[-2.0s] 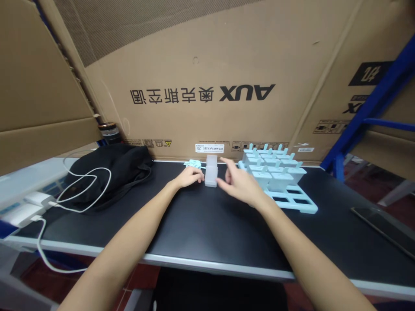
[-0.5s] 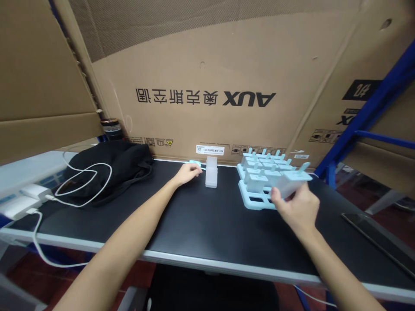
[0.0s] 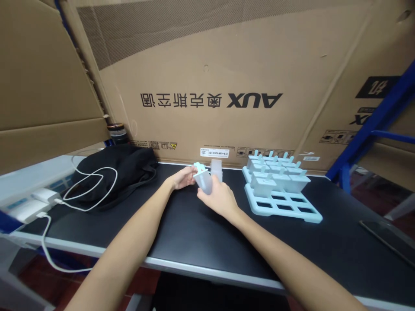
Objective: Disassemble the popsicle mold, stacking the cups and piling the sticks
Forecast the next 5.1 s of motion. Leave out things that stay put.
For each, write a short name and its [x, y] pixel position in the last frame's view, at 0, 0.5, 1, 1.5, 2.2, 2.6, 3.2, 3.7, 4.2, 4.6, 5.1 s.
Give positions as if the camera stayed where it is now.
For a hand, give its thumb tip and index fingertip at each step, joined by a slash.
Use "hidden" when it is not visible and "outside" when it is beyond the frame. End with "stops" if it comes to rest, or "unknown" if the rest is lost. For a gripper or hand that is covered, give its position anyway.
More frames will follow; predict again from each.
translucent popsicle cup: [204, 181] [208, 184] [211, 180] [213, 179] [213, 178] [223, 174] [217, 197] [215, 207] [221, 212] [223, 210] [221, 205]
left hand: [196, 165]/[202, 175] [203, 175]/[205, 175] [191, 162]/[191, 163] [194, 163]/[192, 164] [210, 162]/[207, 176] [206, 180]/[198, 183] [205, 178]/[201, 168] [203, 178]/[199, 168] [206, 177]/[208, 170] [213, 188]/[215, 174] [212, 194]/[215, 172]
right hand: [201, 189]/[209, 184] [207, 193]/[215, 184] [210, 189]/[217, 179] [211, 187]/[217, 177] [215, 188]/[220, 179] [223, 181]/[229, 175] [219, 207]/[223, 201] [220, 219]/[220, 206] [216, 213]/[213, 193] [220, 206]/[219, 199] [228, 201]/[221, 195]

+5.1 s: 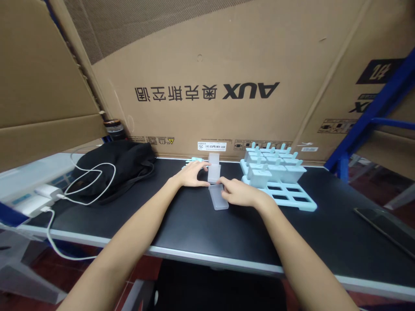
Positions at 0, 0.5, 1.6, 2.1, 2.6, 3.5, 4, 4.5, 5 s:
translucent popsicle cup: [259, 180] [259, 180] [259, 180] [259, 180] [260, 180] [260, 178] [246, 165] [207, 157] [200, 154]
light blue popsicle stick: [261, 171] [261, 171] [261, 171] [261, 171] [262, 172] [262, 170] [240, 156] [196, 152] [191, 161]
left hand: [209, 186]/[212, 165] [208, 185]/[212, 166] [201, 172]/[201, 171] [198, 170]/[198, 172] [199, 171]/[200, 172] [198, 172]/[200, 172] [200, 154]/[205, 158] [195, 149]/[195, 152] [187, 165]/[187, 163]
right hand: [224, 193]/[217, 187] [216, 214]/[215, 189] [214, 211]/[216, 188] [258, 171]/[263, 166] [249, 180]/[265, 186] [252, 179]/[270, 182] [240, 172]/[249, 164] [213, 161]/[213, 154] [197, 160]/[203, 148]

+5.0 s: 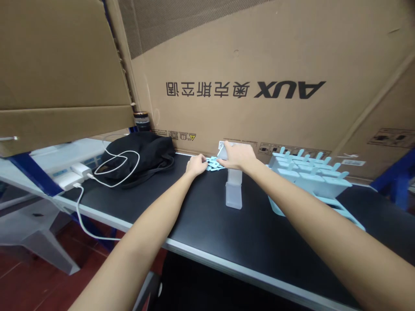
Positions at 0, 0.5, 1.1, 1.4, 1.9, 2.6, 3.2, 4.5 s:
translucent popsicle cup: [223, 153] [219, 158] [255, 185] [250, 188] [250, 188] [230, 193] [233, 195] [232, 195]
left hand: [206, 163]/[205, 162] [208, 159]/[207, 161] [217, 175]/[216, 162] [218, 173]/[217, 164] [219, 175]/[217, 167] [222, 180]/[219, 175] [217, 170]/[219, 168] [237, 185]/[241, 181]
right hand: [219, 159]/[226, 147] [209, 164]/[221, 152] [256, 177]/[250, 175] [251, 181]/[247, 178] [252, 182]/[247, 179] [240, 192]/[239, 189] [239, 196]/[244, 192] [273, 182]/[292, 176]

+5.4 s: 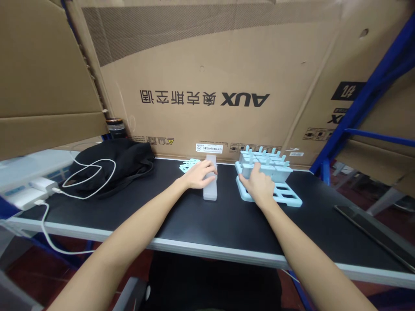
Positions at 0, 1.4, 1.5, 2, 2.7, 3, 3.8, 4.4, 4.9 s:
translucent popsicle cup: [248, 171] [228, 163] [212, 159] [197, 156] [198, 159] [220, 169] [227, 191] [228, 191] [228, 173]
light blue popsicle stick: [249, 164] [225, 156] [206, 153] [188, 163] [181, 169] [183, 167] hidden hidden hidden
left hand: [214, 178]/[216, 176] [207, 161]/[208, 163] [197, 155]/[199, 159] [185, 165]/[184, 164] [178, 169]/[180, 168] [179, 167]/[182, 166] [208, 201]/[213, 180] [209, 202]/[215, 184] [225, 175]/[222, 163]
right hand: [241, 174]/[255, 167] [228, 163]/[227, 151] [216, 162]/[213, 153] [196, 163]/[200, 155] [195, 161]/[200, 150] [218, 170]/[219, 164] [223, 194]/[218, 188] [223, 197]/[219, 190] [231, 162]/[230, 156]

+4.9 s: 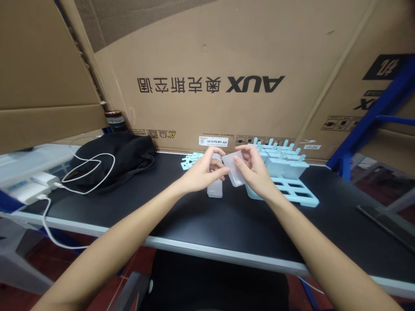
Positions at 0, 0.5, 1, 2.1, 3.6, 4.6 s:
translucent popsicle cup: [234, 169] [213, 153] [171, 154] [176, 156] stops
translucent popsicle cup: [277, 168] [277, 168] [277, 168] [275, 168] [276, 165] [207, 154]
light blue popsicle stick: [278, 160] [278, 160] [278, 160] [277, 159] [279, 157] [203, 154]
left hand: [230, 171]/[227, 157] [205, 147]/[201, 148] [170, 151]/[166, 148] [177, 156]/[176, 155] [181, 159]/[176, 155] [180, 159]/[177, 155]
right hand: [238, 157]/[236, 149] [235, 158]/[239, 148] [283, 160]/[285, 156] [268, 170]/[284, 162] [269, 168]/[285, 160] [210, 156]/[210, 148]

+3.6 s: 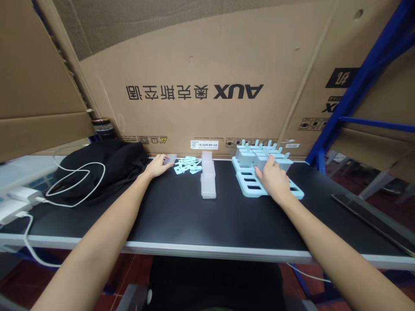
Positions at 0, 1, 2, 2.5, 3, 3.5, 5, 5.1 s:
translucent popsicle cup: [262, 164] [197, 158] [186, 157] [185, 155] [177, 145] [167, 151] [169, 158] [169, 157]
light blue popsicle stick: [264, 156] [194, 158] [186, 160] [185, 161] hidden hidden hidden hidden
left hand: [174, 163]/[169, 160] [173, 163]/[170, 159] [174, 164]/[170, 159] [174, 165]/[169, 159] [175, 147]/[178, 152] [171, 153]/[171, 155] [176, 165]/[168, 154] [176, 165]/[168, 154]
right hand: [256, 167]/[270, 159] [203, 159]/[201, 151] [186, 159]/[194, 150] [183, 154]/[190, 147] [175, 139]/[183, 137] [179, 142]/[184, 140] [291, 159]/[320, 157] unknown

